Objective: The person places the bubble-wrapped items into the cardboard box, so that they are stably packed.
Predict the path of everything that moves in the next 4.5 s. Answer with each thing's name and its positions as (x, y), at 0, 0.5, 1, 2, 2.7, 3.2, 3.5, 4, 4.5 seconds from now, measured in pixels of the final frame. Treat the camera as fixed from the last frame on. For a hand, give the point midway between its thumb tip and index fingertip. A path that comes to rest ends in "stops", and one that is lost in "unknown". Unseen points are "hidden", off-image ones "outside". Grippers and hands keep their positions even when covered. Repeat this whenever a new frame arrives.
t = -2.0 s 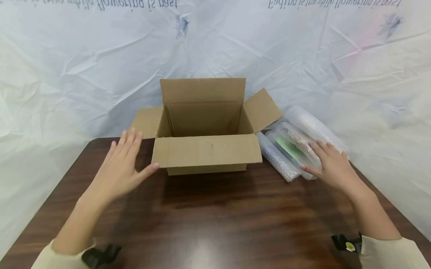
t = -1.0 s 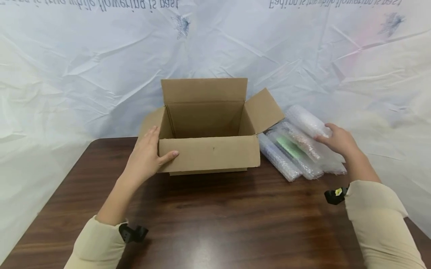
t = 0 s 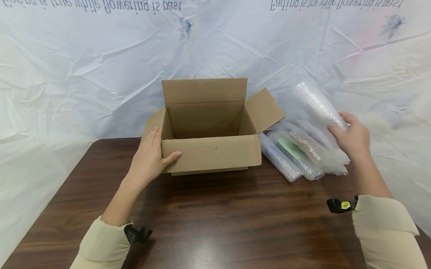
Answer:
thick white bubble-wrapped roll: (322, 107) (307, 90) (252, 88) (205, 124) hidden hidden hidden hidden hidden
right hand: (340, 117) (326, 102) (276, 101) (226, 125) (226, 127) (279, 105) (309, 115) (306, 138) (310, 139)

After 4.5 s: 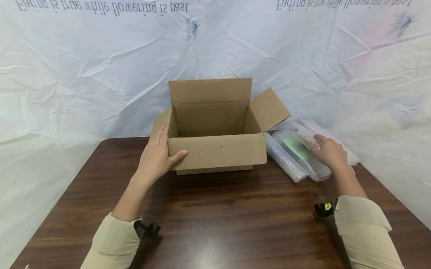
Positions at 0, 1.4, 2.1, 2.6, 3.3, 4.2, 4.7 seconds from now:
bubble-wrapped copper-brown item: (310, 140) (312, 108) (279, 99) (239, 104) (216, 129) (214, 129) (210, 134)
right hand: (317, 140) (326, 112) (294, 107) (255, 112) (228, 132) (227, 127) (241, 124)

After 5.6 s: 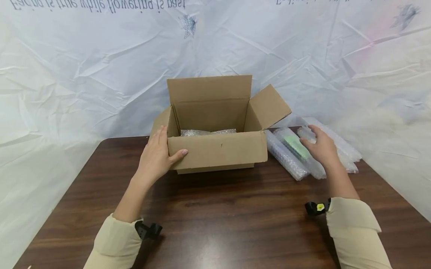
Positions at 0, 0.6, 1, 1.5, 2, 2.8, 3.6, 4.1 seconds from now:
bubble-wrapped green item: (299, 149) (298, 148) (299, 147) (304, 143) (311, 126) (310, 95) (241, 106) (225, 124)
right hand: (308, 131) (305, 149) (305, 149) (309, 142) (317, 128) (317, 107) (259, 119) (236, 130)

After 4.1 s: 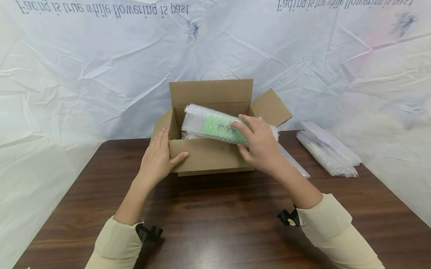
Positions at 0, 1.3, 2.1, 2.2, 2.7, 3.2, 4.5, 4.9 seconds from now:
bubble-wrapped green item: (226, 127) (217, 124) (223, 133) stops
bubble-wrapped blue item: (294, 162) (294, 162) (294, 162) (294, 162) (294, 162) (286, 159) (295, 144) (306, 136)
right hand: (237, 133) (224, 126) (275, 106) (291, 103) (303, 121) (287, 156) (302, 145) (313, 134)

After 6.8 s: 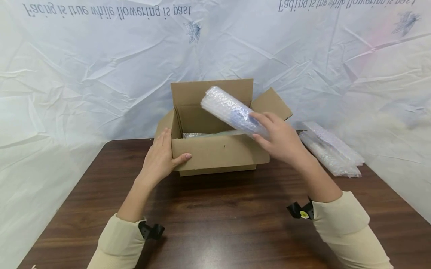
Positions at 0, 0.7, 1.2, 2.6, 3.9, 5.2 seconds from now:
bubble-wrapped blue item: (237, 115) (219, 126) (215, 124) (219, 130) stops
flat bubble-wrapped pale lilac item: (335, 143) (335, 143) (335, 143) hidden (328, 138) (331, 131)
right hand: (253, 124) (233, 132) (229, 125) (318, 111) (335, 143) (350, 136)

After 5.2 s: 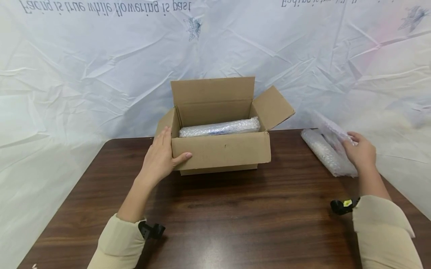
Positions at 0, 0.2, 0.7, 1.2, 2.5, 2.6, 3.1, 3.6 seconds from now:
flat bubble-wrapped pale lilac item: (335, 130) (335, 128) (334, 119) (330, 105) (254, 76) (245, 78) (217, 96) (213, 114)
right hand: (353, 135) (353, 132) (352, 124) (349, 111) (274, 80) (265, 82) (236, 96) (226, 109)

